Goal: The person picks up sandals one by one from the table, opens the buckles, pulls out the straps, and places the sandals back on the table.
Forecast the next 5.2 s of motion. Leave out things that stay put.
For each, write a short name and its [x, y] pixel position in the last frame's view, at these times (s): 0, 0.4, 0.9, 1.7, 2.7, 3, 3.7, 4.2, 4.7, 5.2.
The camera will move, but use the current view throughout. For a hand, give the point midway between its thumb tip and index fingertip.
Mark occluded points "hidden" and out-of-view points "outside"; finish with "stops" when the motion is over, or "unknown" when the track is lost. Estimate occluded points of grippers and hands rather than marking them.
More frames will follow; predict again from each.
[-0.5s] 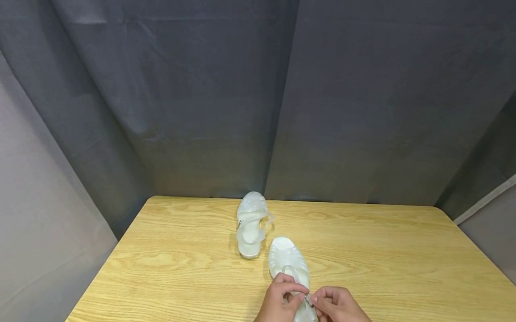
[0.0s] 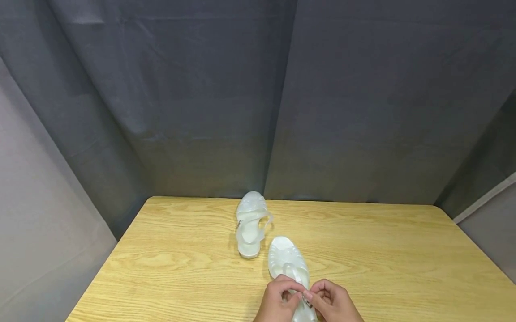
white translucent sandal with metal buckle: [293, 279] [293, 279] [293, 279] [293, 279] [293, 280] [293, 282] [293, 283] [296, 278] [295, 259] hidden
left hand: [311, 289] [309, 287] [307, 286] [302, 281] [303, 280] [296, 281] [293, 296] [293, 287] [294, 268] unknown
right hand: [312, 288] [309, 294] [307, 296] [308, 296] [310, 292] [314, 292] [314, 304] [317, 297] [315, 273] unknown

